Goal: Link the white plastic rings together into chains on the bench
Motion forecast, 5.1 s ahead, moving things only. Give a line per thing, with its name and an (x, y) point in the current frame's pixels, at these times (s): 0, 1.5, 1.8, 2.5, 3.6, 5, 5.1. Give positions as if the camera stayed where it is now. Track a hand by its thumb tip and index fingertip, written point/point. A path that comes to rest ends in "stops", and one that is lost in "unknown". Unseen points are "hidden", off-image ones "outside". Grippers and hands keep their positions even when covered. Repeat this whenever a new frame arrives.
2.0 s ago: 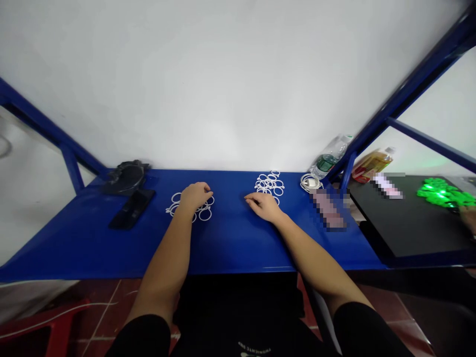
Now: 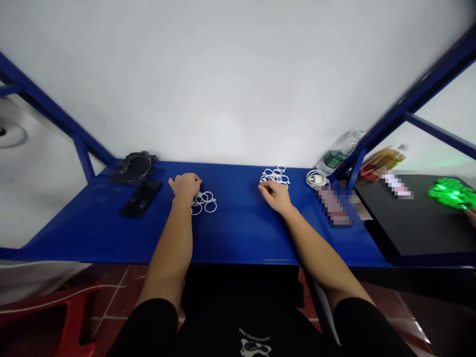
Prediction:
left hand: (201, 181)/(199, 183) (239, 183)/(238, 177) (215, 190)/(209, 185) (247, 189)/(247, 184) (252, 190)/(252, 192) stops
right hand: (260, 187)/(258, 188) (270, 180)/(268, 180) (268, 180)/(269, 182) (247, 200)/(244, 188) (254, 192)/(250, 182) (249, 197)/(247, 194) (251, 195)/(249, 195)

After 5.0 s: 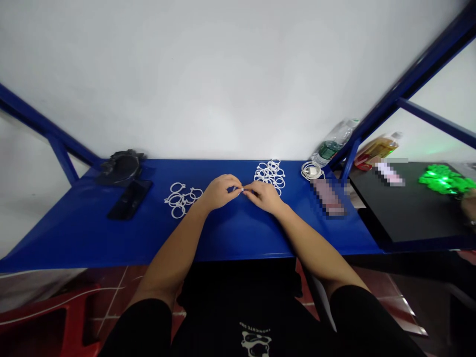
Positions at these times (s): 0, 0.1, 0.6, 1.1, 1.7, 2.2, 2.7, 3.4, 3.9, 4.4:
white plastic ring: hidden hidden (247, 183) (261, 178) hidden hidden hidden hidden hidden hidden
white plastic ring: (196, 193) (196, 193) (196, 193) (199, 193) (239, 190) (243, 191) (245, 190) hidden hidden hidden
white plastic ring: (176, 187) (176, 187) (176, 187) (176, 187) (176, 187) (176, 187) (176, 187) (193, 182) (206, 178) (244, 186)
left hand: (241, 190)/(243, 191) (243, 188)/(245, 189) (240, 183)/(242, 180) (199, 193)/(194, 187) (240, 184)/(243, 182) (242, 186)/(248, 185) (245, 185)/(244, 190) (192, 180)/(190, 174) (211, 181)/(212, 173) (246, 187)/(244, 183)
right hand: (244, 192)/(241, 190) (245, 190)/(243, 190) (252, 184)/(250, 184) (262, 176)/(260, 177) (247, 187)/(245, 186) (248, 188)/(246, 187) (249, 188)/(244, 189) (258, 179)/(255, 177) (249, 188)/(246, 185) (248, 188)/(243, 185)

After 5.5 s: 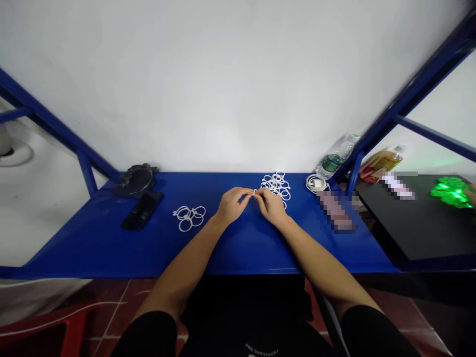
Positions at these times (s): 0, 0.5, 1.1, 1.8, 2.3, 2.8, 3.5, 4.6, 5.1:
white plastic ring: (200, 211) (200, 211) (223, 201) (238, 198) (255, 194) (254, 199) hidden hidden hidden
white plastic ring: (197, 220) (197, 220) (197, 220) (197, 220) (197, 220) (197, 220) (197, 220) hidden (252, 201)
left hand: (250, 194)/(252, 193) (195, 205)/(193, 199) (218, 192)/(220, 194) (230, 197)/(234, 196) (252, 190)/(256, 187) (253, 192)/(251, 189) (214, 207)/(216, 199) (243, 205)/(248, 202) (252, 197)/(250, 191)
right hand: (255, 195)/(253, 195) (264, 189)/(262, 189) (256, 198)/(252, 198) (251, 202)/(247, 197) (256, 194)/(254, 188) (256, 194)/(252, 195) (263, 190)/(261, 189) (254, 199)/(251, 198) (255, 198)/(251, 198)

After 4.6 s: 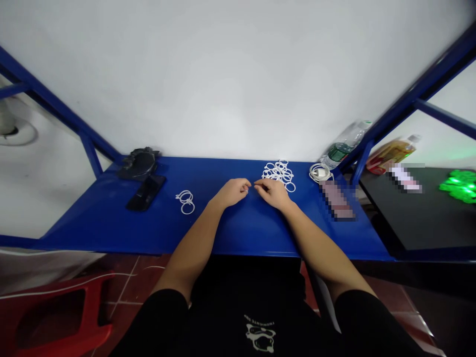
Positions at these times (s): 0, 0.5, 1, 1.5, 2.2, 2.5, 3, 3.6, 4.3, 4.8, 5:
white plastic ring: hidden (254, 187) (252, 188) (255, 185) (269, 177) hidden hidden hidden hidden hidden hidden
white plastic ring: (184, 195) (184, 195) (184, 195) (184, 195) (184, 195) (184, 195) (191, 194) (209, 189) (231, 183) (256, 188) (257, 189)
white plastic ring: (187, 198) (187, 198) (187, 198) (187, 198) (206, 194) (213, 192) (239, 189) stops
white plastic ring: (187, 208) (187, 208) (187, 208) (187, 208) (187, 208) (206, 199) (233, 197) stops
left hand: (245, 191)/(251, 189) (254, 184)/(252, 179) (254, 184)/(252, 182) (254, 183)/(255, 182) (211, 174)/(194, 172) (242, 178)/(236, 170) (220, 172)/(203, 170) (232, 172)/(232, 170) (230, 179)/(233, 178) (254, 183)/(255, 176) (255, 184)/(252, 170)
right hand: (256, 187)/(253, 185) (257, 185)/(253, 185) (258, 185)/(254, 187) (257, 184)/(256, 184) (269, 176)/(267, 171) (266, 177)/(264, 175) (263, 180)/(260, 179) (260, 183)/(258, 183) stops

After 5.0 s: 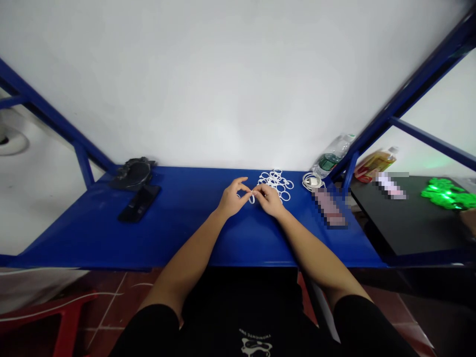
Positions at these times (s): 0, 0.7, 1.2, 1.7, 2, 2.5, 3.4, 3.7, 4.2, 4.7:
white plastic ring: (252, 197) (284, 177) hidden hidden hidden hidden hidden hidden hidden hidden
white plastic ring: (235, 198) (235, 198) (236, 199) (249, 191) (252, 190) hidden hidden hidden hidden hidden
white plastic ring: (228, 206) (228, 206) (228, 206) hidden hidden hidden hidden (241, 193) (252, 195) (263, 184)
left hand: (250, 192)/(247, 179) (235, 187)/(234, 183) (235, 195)/(235, 197) (245, 191)/(249, 185) (251, 193)/(252, 186) (253, 194)/(252, 197) (239, 199)/(237, 201) (245, 194)/(244, 195) (250, 190)/(252, 194) (257, 204)/(254, 179)
right hand: (253, 191)/(253, 194) (281, 173)/(281, 176) (259, 186)/(258, 187) (251, 194)/(248, 191) (254, 190)/(250, 190) (253, 193)/(252, 196) (244, 205)/(239, 201) (246, 198)/(245, 194) (252, 192)/(252, 191) (262, 183)/(266, 174)

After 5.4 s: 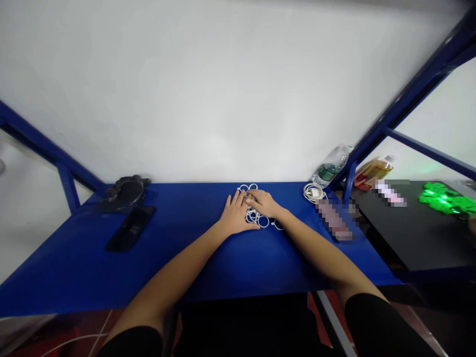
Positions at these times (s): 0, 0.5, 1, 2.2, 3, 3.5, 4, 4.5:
pile of white plastic rings: (254, 205) (253, 206) (247, 204) (234, 197) stops
white plastic ring: hidden hidden hidden (251, 206) (254, 212) (252, 220) (259, 215) (260, 225)
left hand: (259, 227)/(251, 195) (255, 234)/(254, 202) (252, 227)/(248, 195) (239, 207)/(230, 188) (251, 210)/(254, 210) (249, 213)/(252, 217) (253, 214)/(256, 213) (249, 218)/(257, 214)
right hand: (246, 201)/(244, 193) (270, 236)/(267, 200) (244, 222)/(242, 195) (253, 194)/(249, 192) (254, 210)/(251, 207) (254, 214)/(245, 210) (258, 210)/(253, 210) (264, 209)/(257, 203)

